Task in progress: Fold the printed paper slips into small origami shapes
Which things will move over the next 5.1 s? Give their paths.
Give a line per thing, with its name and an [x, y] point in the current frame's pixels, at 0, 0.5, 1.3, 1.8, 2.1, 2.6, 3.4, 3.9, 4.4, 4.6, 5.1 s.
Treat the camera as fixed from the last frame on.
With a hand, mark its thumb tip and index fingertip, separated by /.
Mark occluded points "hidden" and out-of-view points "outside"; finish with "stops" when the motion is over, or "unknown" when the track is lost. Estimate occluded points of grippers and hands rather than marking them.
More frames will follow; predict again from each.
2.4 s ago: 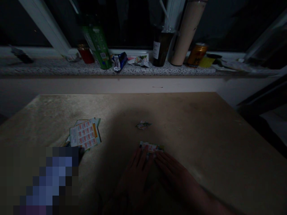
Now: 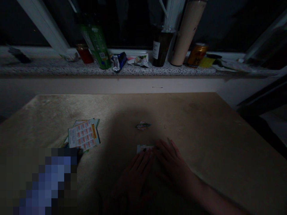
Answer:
left hand: [156, 188]/[156, 157] [156, 187]/[153, 158] [155, 187]/[153, 158] [156, 188]/[150, 154] [157, 186]/[150, 153] [155, 185]/[150, 154] [154, 181]/[147, 151] [153, 177]/[142, 151] [152, 179]/[146, 152] [153, 181]/[150, 154] [156, 177]/[151, 153]
right hand: [158, 169]/[152, 150] [156, 173]/[151, 153] [154, 172]/[148, 153] [157, 169]/[151, 152] [158, 166]/[153, 152] [161, 163]/[156, 153] [161, 163]/[156, 153] [163, 161]/[158, 152] stops

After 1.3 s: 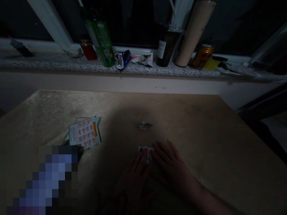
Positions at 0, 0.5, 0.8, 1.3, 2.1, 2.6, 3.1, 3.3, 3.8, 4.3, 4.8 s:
folded printed paper slip: [149, 153] [151, 155] [152, 155] [152, 155] [152, 155] [152, 155] [152, 155] [153, 155] [154, 155] [154, 155] [155, 157]
left hand: [155, 188]/[154, 159] [157, 189]/[151, 155] [158, 187]/[152, 154] [156, 186]/[151, 155] [155, 182]/[148, 152] [153, 178]/[144, 151] [153, 180]/[148, 152] [154, 182]/[151, 154] [157, 178]/[153, 153] [152, 166]/[154, 154] [153, 167]/[155, 156]
right hand: [155, 173]/[149, 153] [157, 170]/[152, 153] [159, 168]/[154, 153] [162, 164]/[157, 154] [163, 164]/[158, 154] [164, 163]/[159, 153] [164, 163]/[159, 154] [165, 163]/[159, 154] [164, 162]/[159, 154] [164, 161]/[159, 152] [165, 160]/[157, 155]

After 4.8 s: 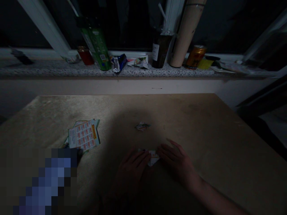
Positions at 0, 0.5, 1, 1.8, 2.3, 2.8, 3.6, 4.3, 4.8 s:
left hand: [150, 167]/[153, 156] [145, 163]/[149, 158] [145, 158]/[147, 157] [153, 150]/[153, 155] [152, 152]/[154, 154] [153, 153]/[153, 158] [154, 155]/[152, 161] [153, 153]/[152, 155] [151, 150]/[151, 148]
right hand: [163, 159]/[155, 154] [162, 160]/[159, 159] [161, 156]/[162, 161] [160, 151]/[165, 160] [164, 147]/[161, 162] [161, 153]/[159, 165] [160, 160]/[160, 168] [160, 155]/[166, 166] [160, 153]/[168, 166]

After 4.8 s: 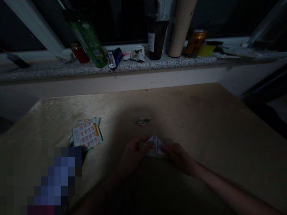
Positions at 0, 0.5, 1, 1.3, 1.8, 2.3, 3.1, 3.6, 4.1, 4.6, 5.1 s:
folded printed paper slip: [155, 147] [156, 145] [158, 145] [158, 145] [159, 146] [161, 149] [160, 154] [161, 156] [159, 159] [160, 157] [161, 155]
left hand: [152, 144]/[152, 142] [151, 143]/[153, 151] [149, 143]/[151, 151] [150, 144]/[149, 155] [152, 146]/[152, 156] [152, 145]/[155, 160] [152, 146]/[154, 155] [152, 146]/[155, 155] [149, 149]/[151, 154] [148, 144]/[150, 151] [146, 148]/[150, 145]
right hand: [161, 147]/[170, 159] [163, 147]/[171, 159] [163, 147]/[172, 159] [160, 150]/[163, 157] [159, 148]/[157, 152] [163, 146]/[158, 147] [153, 148]/[149, 145] [155, 148]/[151, 145] [153, 149]/[148, 149] [153, 148]/[150, 148] [153, 147]/[152, 146]

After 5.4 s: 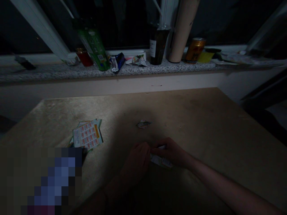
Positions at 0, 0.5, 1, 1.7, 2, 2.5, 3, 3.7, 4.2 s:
folded printed paper slip: [160, 158] [159, 159] [159, 159] [159, 159] [158, 156] [156, 150] [151, 141] [150, 145] [150, 143]
left hand: [149, 150]/[152, 157] [150, 151]/[150, 159] [149, 150]/[149, 159] [150, 150]/[149, 160] [147, 149]/[149, 154] [146, 147]/[149, 150] unknown
right hand: [150, 151]/[151, 154] [151, 150]/[152, 153] [152, 149]/[154, 154] [152, 149]/[153, 155] [153, 145]/[154, 150] [158, 139]/[156, 147] [161, 138]/[156, 135] [155, 156]/[153, 144] [157, 147]/[154, 146]

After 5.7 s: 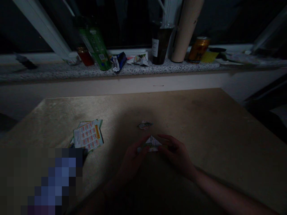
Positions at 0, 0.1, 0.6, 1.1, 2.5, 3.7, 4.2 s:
folded printed paper slip: [152, 145] [152, 145] [152, 145] [155, 147] [159, 149] [153, 148] [154, 144]
left hand: [148, 146]/[149, 136] [148, 146]/[150, 139] [153, 150]/[153, 153] [154, 152]/[153, 163] [155, 155]/[155, 166] [155, 154]/[153, 166] [151, 149]/[154, 160]
right hand: [158, 147]/[157, 137] [158, 147]/[157, 137] [159, 145]/[157, 139] [154, 154]/[155, 157] [157, 156]/[160, 162] [157, 152]/[159, 158] [160, 147]/[165, 156]

